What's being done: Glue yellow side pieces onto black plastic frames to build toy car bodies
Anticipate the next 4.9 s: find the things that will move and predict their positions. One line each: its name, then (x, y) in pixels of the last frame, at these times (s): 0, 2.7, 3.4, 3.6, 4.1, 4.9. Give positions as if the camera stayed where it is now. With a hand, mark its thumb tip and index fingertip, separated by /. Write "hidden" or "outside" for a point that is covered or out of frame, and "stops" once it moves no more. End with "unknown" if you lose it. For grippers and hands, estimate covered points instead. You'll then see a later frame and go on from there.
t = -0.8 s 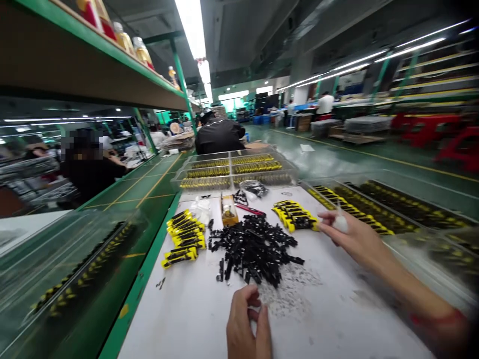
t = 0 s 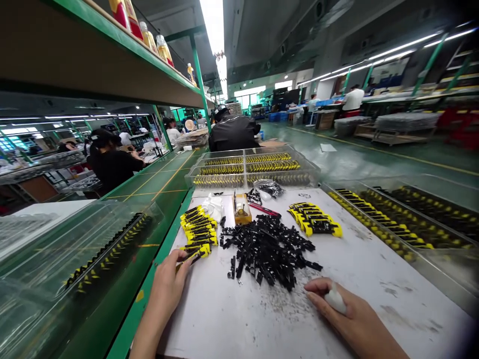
small white glue bottle: (335, 298) (327, 350) (339, 333) (335, 340) (316, 332) (303, 322)
yellow and black toy car body: (194, 256) (282, 341) (275, 305) (271, 298) (272, 294) (270, 299)
small black plastic piece: hidden (292, 320) (292, 305) (290, 313) (277, 309) (272, 305)
left hand: (191, 258)/(189, 258) (283, 339)/(286, 335) (274, 316)/(263, 285) (273, 305)/(264, 279) (261, 294)/(262, 278) (260, 292)/(265, 280)
right hand: (310, 293)/(309, 292) (318, 324)/(308, 338) (315, 309)/(308, 312) (307, 313)/(301, 313) (295, 310)/(287, 306) (294, 305)/(284, 305)

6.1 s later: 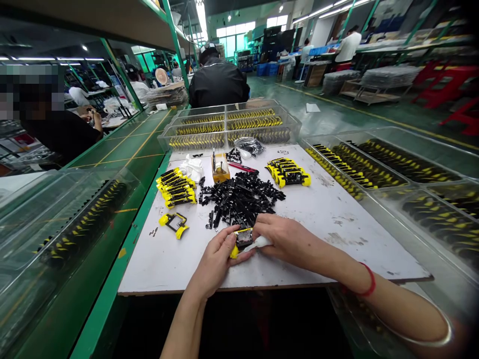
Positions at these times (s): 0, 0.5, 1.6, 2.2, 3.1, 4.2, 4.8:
small white glue bottle: (260, 242) (261, 244) (274, 231) (274, 231) (285, 229) (264, 223) (248, 218)
yellow and black toy car body: (242, 241) (243, 242) (247, 239) (246, 237) (258, 233) (253, 245) (247, 243)
small black plastic piece: (244, 245) (244, 246) (248, 245) (247, 243) (259, 239) hidden hidden
left hand: (236, 233)/(242, 227) (237, 235)/(243, 227) (240, 242)/(237, 224) (243, 243)/(237, 226) unknown
right hand: (263, 243)/(257, 241) (263, 245)/(256, 242) (256, 241)/(254, 234) (258, 239)/(256, 233) (264, 234)/(263, 221) (249, 224)/(258, 235) (240, 222)/(248, 228)

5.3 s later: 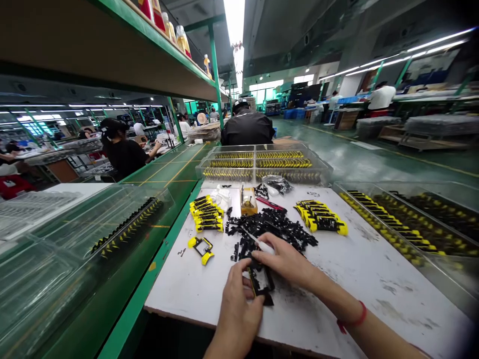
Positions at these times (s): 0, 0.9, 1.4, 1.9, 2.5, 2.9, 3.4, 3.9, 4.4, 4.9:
small white glue bottle: (265, 247) (275, 258) (271, 260) (271, 262) (271, 260) (270, 260) (275, 256) (283, 262) stops
yellow and black toy car body: (260, 279) (249, 272) (250, 273) (249, 274) (249, 272) (248, 272) (247, 271) (246, 268) stops
left hand: (256, 300)/(251, 262) (252, 285)/(238, 260) (253, 288)/(240, 262) (254, 287)/(239, 261) (254, 286)/(239, 261) (254, 286)/(239, 261) (254, 286)/(239, 261) stops
right hand: (258, 251)/(260, 252) (266, 252)/(266, 250) (260, 256)/(260, 253) (259, 257)/(258, 254) (259, 256)/(259, 254) (257, 255)/(259, 255) (266, 248)/(267, 248) (270, 256)/(271, 256) stops

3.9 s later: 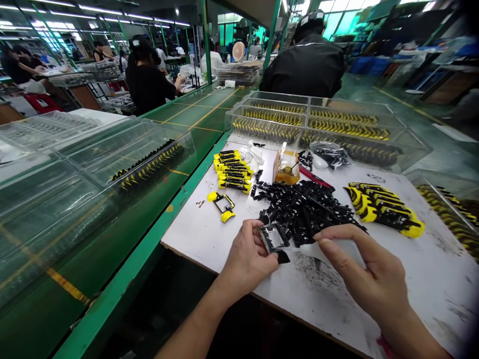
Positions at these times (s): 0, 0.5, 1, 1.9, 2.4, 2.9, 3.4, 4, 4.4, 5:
small white glue bottle: (341, 252) (336, 253) (343, 254) (349, 229) (337, 165) (325, 155) (354, 214) (333, 216) (344, 222) (335, 225)
thin dark pick tool: hidden hidden hidden hidden (309, 155) (304, 160) (300, 219) (287, 220) (295, 234) (291, 237)
right hand: (322, 240)/(319, 239) (316, 243)/(313, 242) (320, 241)/(317, 240) (366, 211)/(346, 212) (315, 166)/(314, 168) (310, 154)/(311, 154) (315, 206)/(316, 205) (301, 209)/(303, 208) (307, 220)/(309, 217) (301, 223)/(303, 220)

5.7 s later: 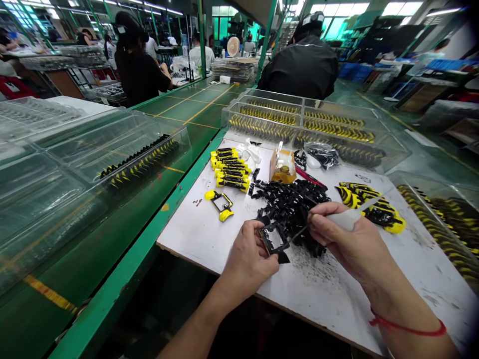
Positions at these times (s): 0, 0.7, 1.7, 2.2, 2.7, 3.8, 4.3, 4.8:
small white glue bottle: (345, 219) (396, 182) (323, 239) (394, 291) (376, 297) (381, 295) (458, 263) (432, 238)
yellow and black toy car body: (274, 240) (274, 242) (291, 246) (332, 269) (328, 271) (335, 272) (401, 242) (392, 229)
small black plastic piece: hidden hidden hidden (328, 275) (325, 276) (334, 279) (391, 245) hidden
thin dark pick tool: (299, 233) (331, 183) hidden hidden hidden hidden hidden hidden
left hand: (275, 257)/(264, 227) (272, 257)/(263, 228) (268, 250)/(281, 225) unknown
right hand: (311, 217)/(313, 212) (353, 171)/(355, 169) (300, 242)/(289, 227) (354, 282)/(361, 281) (345, 282)/(341, 269) (355, 286)/(348, 269) (422, 254)/(418, 241) (407, 235)/(411, 223)

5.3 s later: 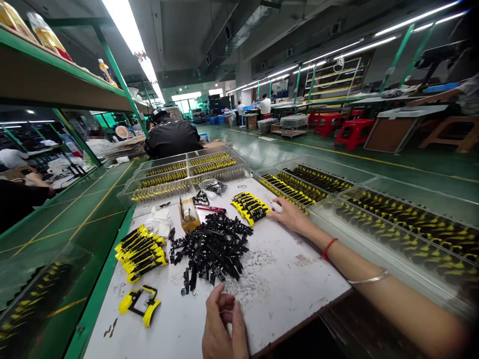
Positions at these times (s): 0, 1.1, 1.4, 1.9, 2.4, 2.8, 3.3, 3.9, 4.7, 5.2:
small white glue bottle: (276, 206) (272, 258) (226, 280) (181, 292) (185, 242) (221, 256) (231, 268) (242, 293) (241, 314) (255, 313)
yellow and black toy car body: (140, 303) (144, 314) (135, 345) outside outside (187, 332) (208, 322) (225, 343) (227, 349) (218, 308)
small black plastic piece: hidden hidden hidden hidden (162, 261) (200, 273) (205, 291) (208, 296) (213, 303) (227, 316)
left hand: (233, 300)/(221, 286) (132, 312)/(125, 298) (118, 347)/(108, 331) outside outside (171, 333)/(182, 318) (194, 309)/(207, 308) (200, 302)/(215, 317) (196, 310)/(215, 321) (207, 303)/(206, 289)
right hand: (269, 212)/(271, 202) (256, 262)/(258, 259) (218, 283)/(214, 284) (182, 287)/(183, 295) (171, 258)/(171, 259) (204, 266)/(207, 262) (211, 278)/(213, 276) (224, 290)/(220, 293) (232, 292)/(227, 298) (239, 307)/(236, 311)

